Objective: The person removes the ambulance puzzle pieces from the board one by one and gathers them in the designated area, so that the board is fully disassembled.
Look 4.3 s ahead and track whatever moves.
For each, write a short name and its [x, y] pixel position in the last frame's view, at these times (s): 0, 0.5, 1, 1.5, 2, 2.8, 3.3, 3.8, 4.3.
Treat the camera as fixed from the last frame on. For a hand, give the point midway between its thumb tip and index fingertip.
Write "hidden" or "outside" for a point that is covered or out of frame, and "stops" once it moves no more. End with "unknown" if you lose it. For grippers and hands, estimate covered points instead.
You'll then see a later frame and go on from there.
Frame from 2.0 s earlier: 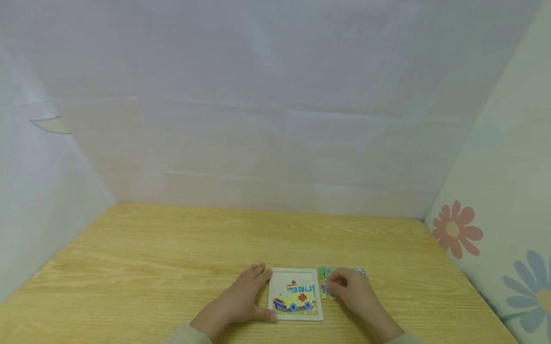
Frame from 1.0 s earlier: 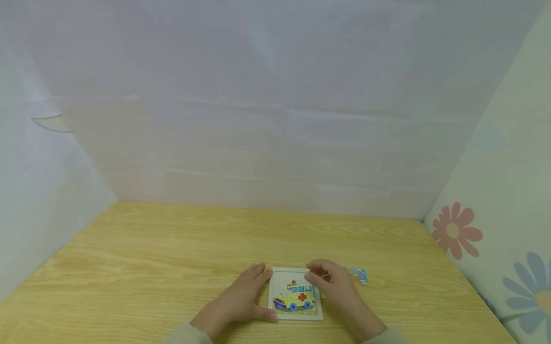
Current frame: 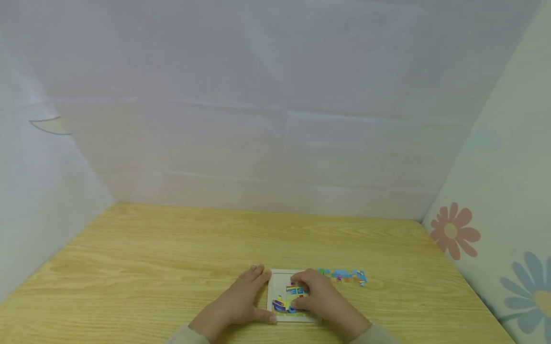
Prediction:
puzzle piece with ambulance window and red siren: [294, 291] [293, 291] [294, 291] [294, 290] [296, 288] [300, 279] [311, 276] [327, 280] [343, 288]
right hand: [283, 293] [283, 296] [284, 295] [285, 294] [285, 292] [293, 273] [306, 270] [322, 275] [337, 282]

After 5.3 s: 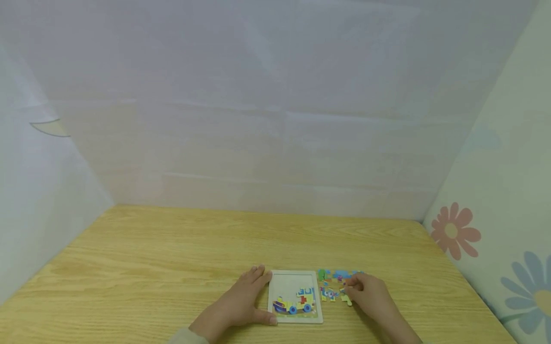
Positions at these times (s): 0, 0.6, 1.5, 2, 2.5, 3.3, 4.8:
right hand: [339, 290] [339, 291] [324, 275] [304, 289] [297, 295] [296, 299] [295, 291]

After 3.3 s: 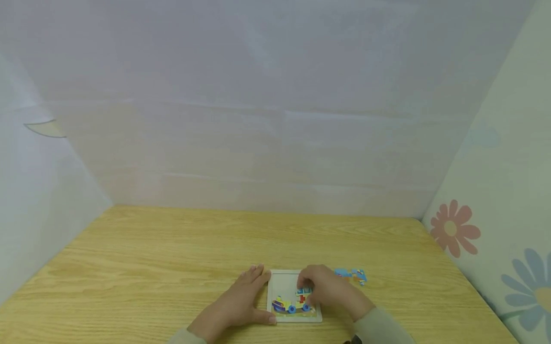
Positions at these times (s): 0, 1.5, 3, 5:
puzzle piece with ambulance rear windows and red cross: [304, 293] [305, 293] [351, 290] [363, 292]
right hand: [295, 298] [294, 290] [337, 281] [354, 287]

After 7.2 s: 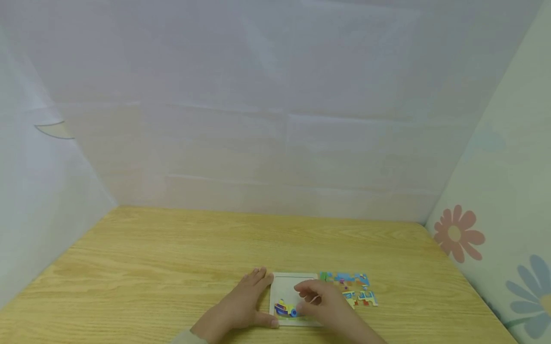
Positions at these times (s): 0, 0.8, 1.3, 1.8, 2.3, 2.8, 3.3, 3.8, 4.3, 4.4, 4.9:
puzzle piece with purple ambulance bumper: [282, 310] [282, 310] [281, 310] [281, 309] [283, 308] [283, 307] [285, 304] [298, 302] [315, 305] [319, 306] [330, 312]
right hand: [288, 298] [274, 309] [274, 312] [275, 312] [275, 311] [277, 310] [279, 299] [291, 294] [309, 297] [313, 297] [323, 305]

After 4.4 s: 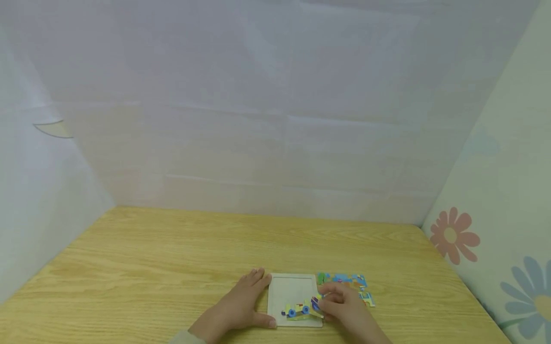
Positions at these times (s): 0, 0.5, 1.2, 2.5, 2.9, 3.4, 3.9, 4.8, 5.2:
puzzle piece with purple ambulance bumper: [317, 306] [327, 312] [331, 320] stops
right hand: [310, 298] [320, 306] [323, 313] [324, 306] [312, 297] [297, 303] [284, 309] stops

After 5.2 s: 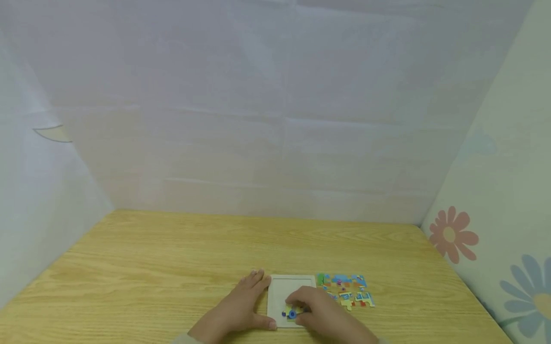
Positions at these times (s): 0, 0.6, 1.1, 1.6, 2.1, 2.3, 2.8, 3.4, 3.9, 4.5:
puzzle piece with blue front wheel: [292, 313] [293, 311] [295, 305] [309, 294] [329, 296] [335, 299] [346, 311] [349, 318] stops
right hand: [285, 312] [284, 312] [288, 300] [301, 287] [319, 287] [324, 289] [334, 300] [338, 309] stops

